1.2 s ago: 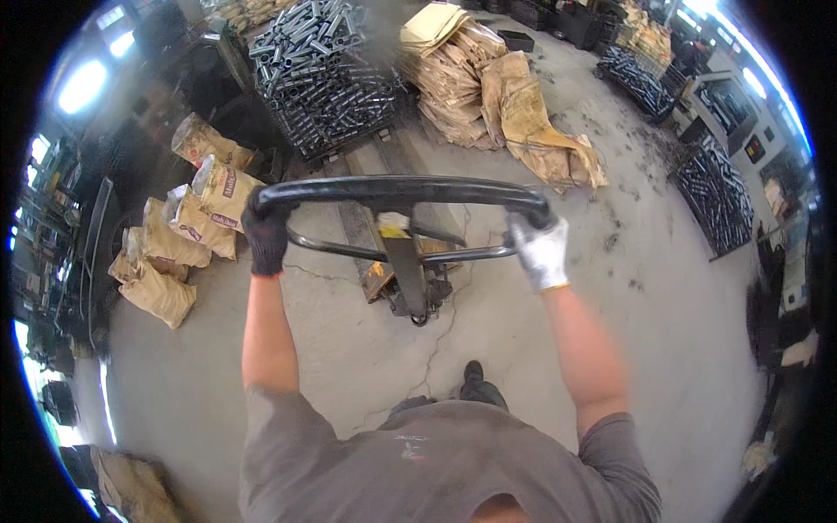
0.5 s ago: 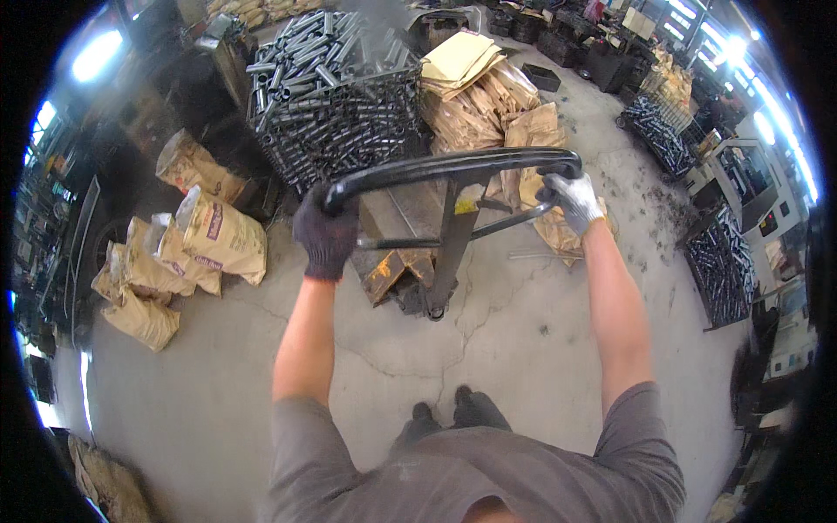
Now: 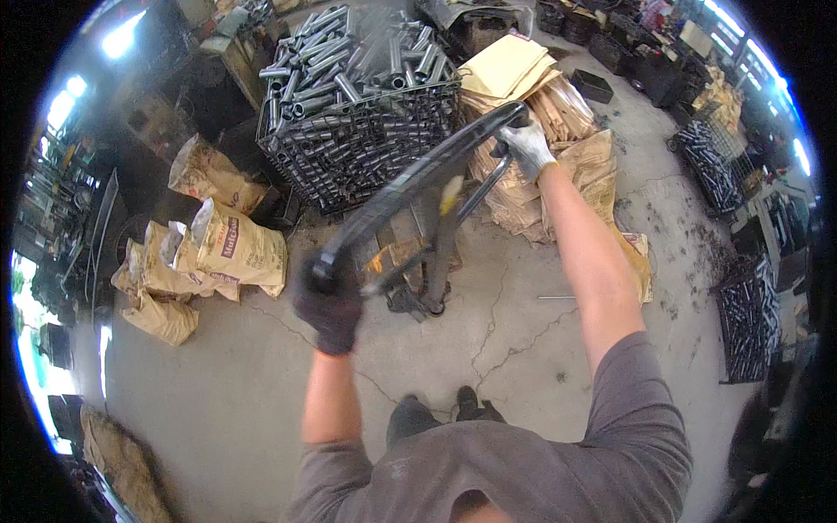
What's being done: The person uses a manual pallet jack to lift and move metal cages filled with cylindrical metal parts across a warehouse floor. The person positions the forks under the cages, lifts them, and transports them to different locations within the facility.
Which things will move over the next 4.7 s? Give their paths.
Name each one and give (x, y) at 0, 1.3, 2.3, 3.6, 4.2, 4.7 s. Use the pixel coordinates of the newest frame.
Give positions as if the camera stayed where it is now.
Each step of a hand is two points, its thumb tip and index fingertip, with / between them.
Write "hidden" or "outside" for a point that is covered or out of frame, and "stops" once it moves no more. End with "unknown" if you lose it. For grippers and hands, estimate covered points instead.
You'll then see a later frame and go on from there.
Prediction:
orange manual pallet jack with black handle: (412, 259) (375, 239) (329, 276) (283, 255) (327, 261) (357, 264)
left hand: (336, 251)/(321, 250) (402, 326)/(394, 317) (411, 352)/(405, 347) (313, 313)/(309, 303) (307, 314)/(301, 306) (337, 366)/(327, 354)
right hand: (496, 130)/(495, 131) (513, 266)/(510, 257) (523, 315)/(529, 311) (431, 315)/(444, 299) (437, 310)/(447, 302) (457, 344)/(459, 331)

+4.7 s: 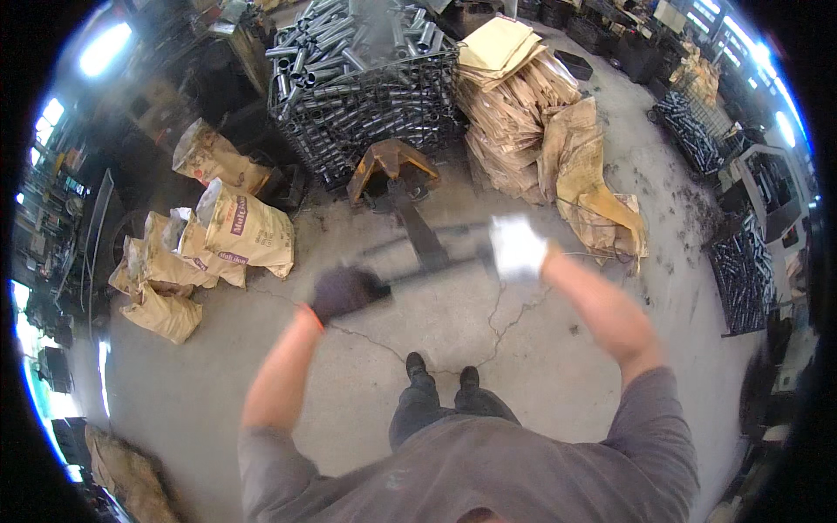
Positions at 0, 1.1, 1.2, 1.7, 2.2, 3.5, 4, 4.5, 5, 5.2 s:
orange manual pallet jack with black handle: (399, 194) (403, 182) (402, 181) (398, 185) (400, 182) (397, 176) (378, 188) (326, 208) (280, 211) (276, 214)
wire cage full of metal tubes: (366, 89) (366, 89) (366, 89) (366, 89) (366, 89) (366, 89) (366, 89) (282, 104) (243, 117) (241, 118)
left hand: (382, 298)/(368, 291) (437, 389)/(425, 384) (402, 365)/(400, 352) (427, 387)/(419, 384) (427, 371)/(420, 367) (424, 352)/(412, 343) (435, 343)/(422, 337) (403, 247)/(388, 246) (321, 245)/(320, 241) (305, 267)/(307, 258)
right hand: (498, 262)/(497, 252) (510, 365)/(512, 363) (503, 321)/(504, 318) (512, 370)/(513, 367) (525, 328)/(526, 328) (514, 310)/(512, 307) (518, 310)/(518, 305) (503, 210)/(506, 191) (406, 250)/(421, 245) (380, 287)/(399, 285)

